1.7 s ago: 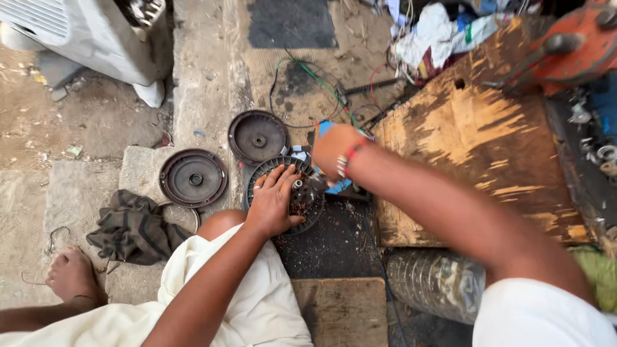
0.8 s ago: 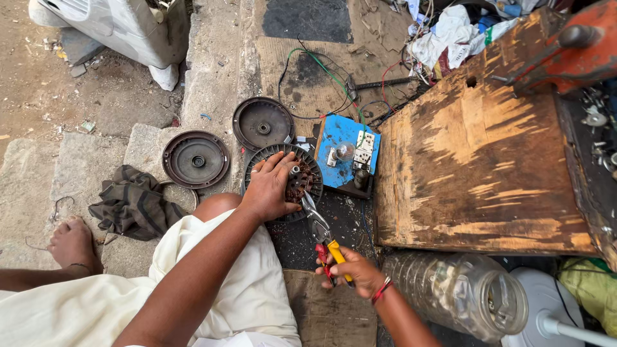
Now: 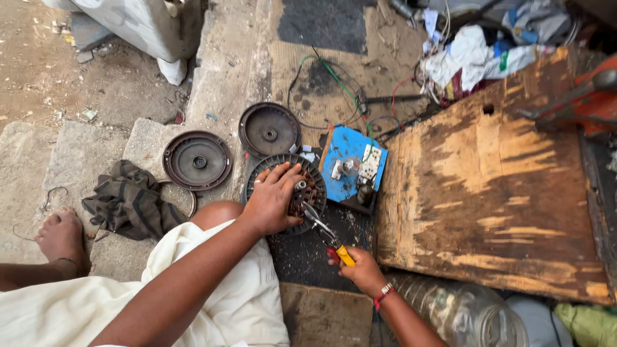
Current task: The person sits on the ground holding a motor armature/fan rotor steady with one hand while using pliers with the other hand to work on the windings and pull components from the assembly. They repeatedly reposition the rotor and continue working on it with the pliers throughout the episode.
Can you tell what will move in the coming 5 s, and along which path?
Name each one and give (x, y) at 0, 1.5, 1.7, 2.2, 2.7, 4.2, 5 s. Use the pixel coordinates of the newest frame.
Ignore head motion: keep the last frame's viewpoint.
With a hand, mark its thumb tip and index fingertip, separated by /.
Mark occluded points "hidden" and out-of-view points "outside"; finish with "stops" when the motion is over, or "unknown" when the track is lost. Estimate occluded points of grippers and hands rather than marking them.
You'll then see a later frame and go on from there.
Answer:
red and yellow handled pliers: (330, 239) (335, 193) (346, 223) (325, 238) (327, 231) (319, 233) (321, 228)
right hand: (335, 265)/(325, 250) (354, 204)/(357, 179) (352, 241)/(372, 229) (319, 253)/(325, 255) (326, 249)/(346, 252) (315, 246)/(331, 252) (319, 240)/(329, 247)

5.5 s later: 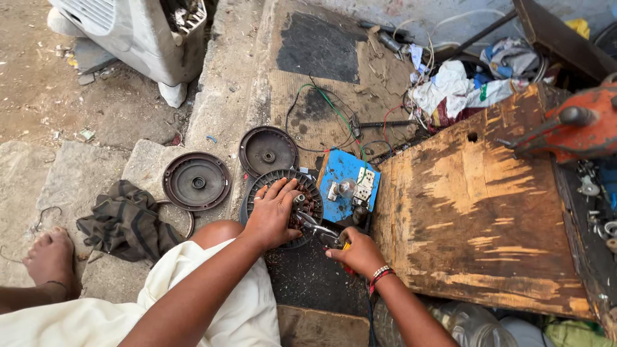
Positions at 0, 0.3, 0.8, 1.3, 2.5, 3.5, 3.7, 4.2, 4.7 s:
red and yellow handled pliers: (329, 236) (328, 239) (329, 241) (335, 230) (336, 244) (343, 214) (344, 212) (334, 248) (326, 244)
left hand: (296, 237)/(298, 193) (296, 236)/(298, 191) (298, 236)/(299, 191) (300, 238)/(299, 194) (304, 238)/(301, 184) (311, 237)/(308, 197) (309, 230)/(305, 189) (306, 232)/(301, 190) (303, 236)/(299, 191)
right hand: (328, 254)/(345, 245) (324, 254)/(332, 257) (325, 256)/(334, 257) (340, 247)/(351, 252) (343, 267)/(346, 269) (357, 232)/(375, 213) (358, 226)/(365, 202) (339, 267)/(358, 266) (328, 263)/(341, 268)

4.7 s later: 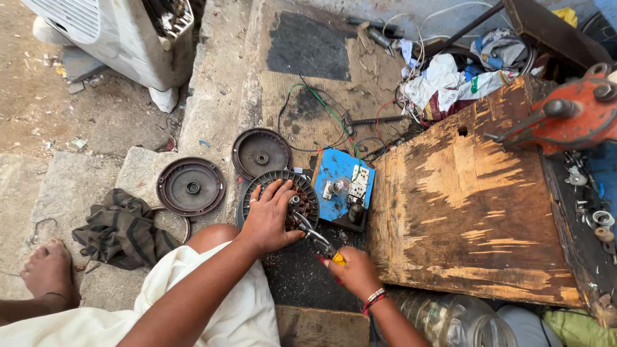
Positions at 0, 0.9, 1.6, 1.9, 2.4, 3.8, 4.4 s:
red and yellow handled pliers: (324, 244) (327, 241) (329, 206) (339, 227) (340, 245) (343, 230) (336, 227)
right hand: (327, 263)/(340, 267) (324, 254)/(334, 256) (337, 220)/(348, 205) (348, 249)/(358, 237) (343, 262)/(355, 250) (359, 250)/(366, 240) (355, 242)/(360, 234)

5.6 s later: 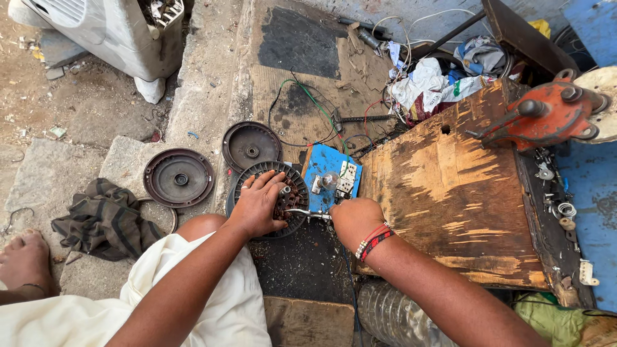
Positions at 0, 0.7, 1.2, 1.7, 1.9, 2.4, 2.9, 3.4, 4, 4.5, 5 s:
red and yellow handled pliers: (316, 215) (316, 215) (316, 214) (321, 219) (320, 229) (320, 224) (320, 227) (322, 226) (318, 219) stops
right hand: (346, 218)/(342, 218) (345, 219)/(343, 219) (345, 219)/(342, 218) (336, 236)/(344, 226) (322, 247)/(331, 238) (322, 243)/(329, 233) (322, 245)/(332, 232) (324, 243)/(335, 231) (324, 237)/(334, 228) (317, 236)/(329, 227) (317, 234)/(319, 238)

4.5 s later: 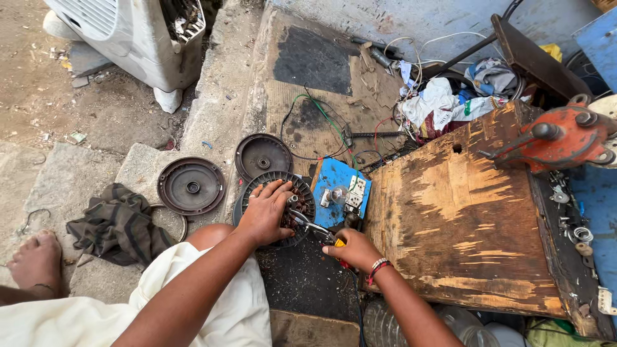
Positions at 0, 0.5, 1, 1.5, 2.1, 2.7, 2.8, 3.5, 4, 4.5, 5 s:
right hand: (324, 250)/(337, 242) (325, 248)/(326, 253) (328, 251)/(334, 247) (337, 253)/(353, 254) (332, 249)/(351, 245) (329, 245)/(343, 249) (328, 245)/(340, 249) (328, 245)/(346, 253) (338, 243)/(366, 241) (339, 238)/(356, 227) (328, 245)/(342, 240)

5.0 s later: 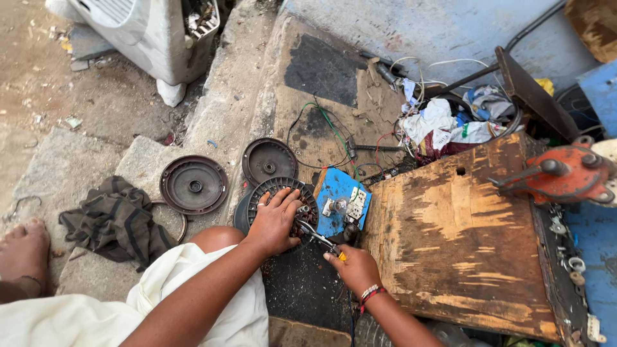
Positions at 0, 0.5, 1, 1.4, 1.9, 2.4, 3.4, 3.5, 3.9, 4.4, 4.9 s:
red and yellow handled pliers: (327, 243) (323, 243) (324, 239) (325, 242) (323, 243) (322, 245) (320, 247) (321, 248) (325, 242) (331, 238) (337, 227)
right hand: (326, 256)/(339, 251) (325, 256)/(341, 254) (325, 254)/(343, 256) (331, 264)/(331, 245) (330, 266)/(326, 242) (329, 265)/(318, 257) (331, 275)/(313, 266) (331, 276)/(316, 266) (339, 269)/(331, 240) (349, 257)/(344, 237) (350, 245)/(348, 231)

